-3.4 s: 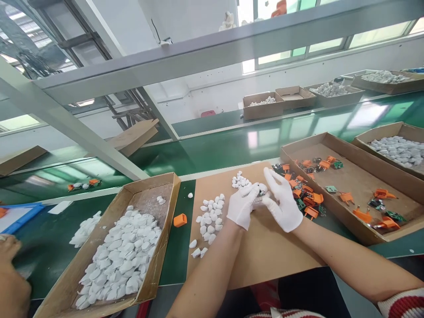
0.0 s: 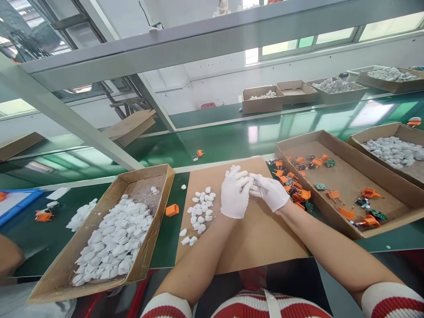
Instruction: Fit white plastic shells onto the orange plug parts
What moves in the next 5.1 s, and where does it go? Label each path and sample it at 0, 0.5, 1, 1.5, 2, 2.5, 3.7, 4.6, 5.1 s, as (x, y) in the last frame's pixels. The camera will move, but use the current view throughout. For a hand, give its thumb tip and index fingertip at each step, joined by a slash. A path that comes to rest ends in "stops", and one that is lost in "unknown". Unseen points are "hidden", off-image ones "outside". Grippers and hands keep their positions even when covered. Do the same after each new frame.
orange plug part with circuit board: hidden hidden (266, 182) (255, 183) (252, 181) (253, 179) (246, 186) (252, 185) (253, 186)
white plastic shell: hidden hidden hidden hidden (265, 175) (258, 172) hidden (257, 190) hidden
left hand: (248, 180)/(253, 180) (251, 187)/(254, 173) (257, 186)/(256, 174) (252, 181)/(252, 174) (245, 178)/(246, 175) (248, 182)/(249, 174) (243, 179)/(248, 176) (246, 181)/(251, 184) (250, 183)/(252, 182)
right hand: (255, 175)/(246, 176) (272, 181)/(272, 180) (267, 179)/(269, 183) (258, 179)/(261, 184) (269, 169)/(267, 158) (263, 172)/(260, 164) (251, 191)/(241, 174) (255, 187)/(253, 167) (244, 192)/(244, 171)

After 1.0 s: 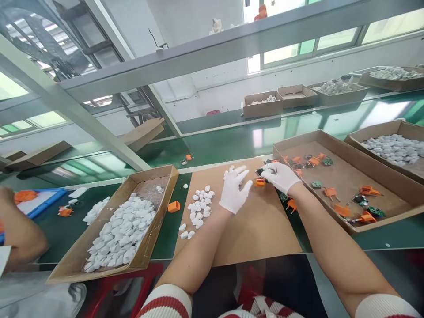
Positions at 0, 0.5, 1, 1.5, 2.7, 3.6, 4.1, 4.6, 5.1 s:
orange plug part with circuit board: (260, 179) (246, 179) (243, 177) (243, 175) (235, 182) (240, 180) (243, 182) (241, 180) (242, 176)
white plastic shell: hidden hidden (258, 172) (252, 169) hidden (250, 186) hidden hidden hidden
left hand: (252, 184)/(251, 172) (246, 178)/(247, 172) (239, 175)/(241, 173) (242, 179)/(244, 172) (238, 177)/(243, 174) (239, 177)/(245, 180) (243, 180)/(246, 179) (239, 177)/(244, 183) (239, 179)/(247, 177)
right hand: (261, 176)/(263, 180) (250, 175)/(254, 181) (261, 167)/(261, 156) (255, 169)/(254, 162) (244, 187)/(235, 171) (247, 183)/(246, 165) (238, 188)/(239, 169) (236, 196)/(249, 161) (239, 188)/(239, 170)

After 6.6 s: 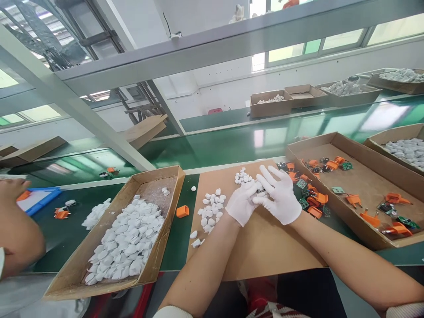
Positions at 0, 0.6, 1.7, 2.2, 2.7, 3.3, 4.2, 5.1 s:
orange plug part with circuit board: hidden (252, 187) (225, 151) (224, 155) stops
left hand: (261, 182)/(266, 184) (253, 176)/(267, 185) unknown
right hand: (254, 197)/(254, 176) (259, 191)/(254, 183) (247, 161)/(242, 159) (254, 167)/(252, 167) (249, 182)/(244, 180) (252, 178)/(247, 183) (264, 177)/(263, 176) (276, 172)/(268, 162)

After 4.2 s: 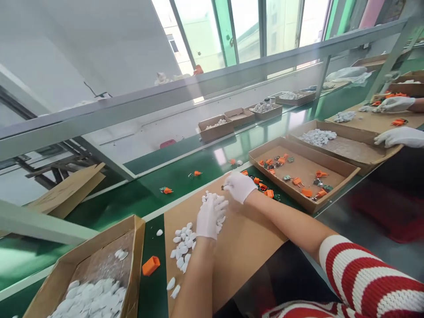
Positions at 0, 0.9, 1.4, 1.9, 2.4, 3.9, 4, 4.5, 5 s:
orange plug part with circuit board: (223, 187) (218, 193) (218, 199) (214, 202) (218, 201) (217, 206) (217, 205) (220, 196) (219, 204)
white plastic shell: hidden (227, 184) hidden hidden hidden hidden hidden (232, 197) hidden
right hand: (225, 191)/(225, 189) (229, 183)/(222, 177) (223, 195)/(218, 193) (223, 203)/(214, 190) (221, 197)/(217, 194) (213, 216)/(213, 192) (214, 213)/(214, 190) (224, 199)/(215, 184) (217, 215)/(211, 191)

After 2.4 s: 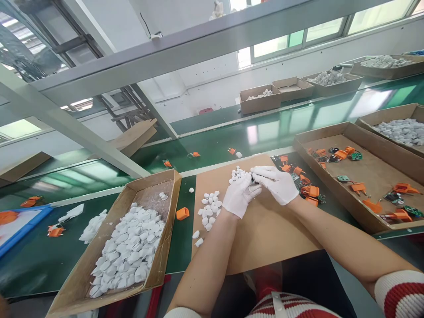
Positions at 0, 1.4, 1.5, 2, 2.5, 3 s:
orange plug part with circuit board: (254, 181) (251, 185) (252, 185) (262, 176) (258, 185) hidden
right hand: (255, 177)/(250, 172) (242, 192)/(246, 169) (244, 190)/(247, 167) (261, 180)/(253, 161) (249, 195)/(246, 167) (253, 184)/(248, 168)

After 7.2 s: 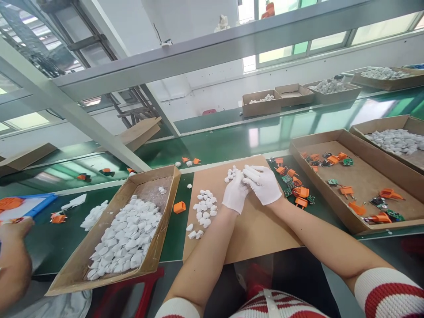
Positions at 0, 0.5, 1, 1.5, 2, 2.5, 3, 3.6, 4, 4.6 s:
orange plug part with circuit board: hidden hidden hidden (257, 164) (246, 171) (234, 168) (239, 172) (240, 168) (247, 176) (247, 178)
left hand: (239, 169)/(247, 171) (236, 168)/(252, 170) (243, 171)/(253, 175) (254, 178)/(254, 174) (246, 174)/(249, 174) (234, 168)/(237, 172) (234, 170)/(239, 167) (237, 171)/(241, 167) (246, 174)/(251, 173) (247, 174)/(249, 171)
right hand: (244, 178)/(239, 172) (263, 167)/(257, 158) (285, 180)/(288, 176) (266, 167)/(264, 164) (250, 174)/(248, 171) (253, 168)/(251, 168) (253, 169)/(250, 164) (255, 165)/(254, 167) (249, 176)/(244, 168) (250, 177)/(247, 163)

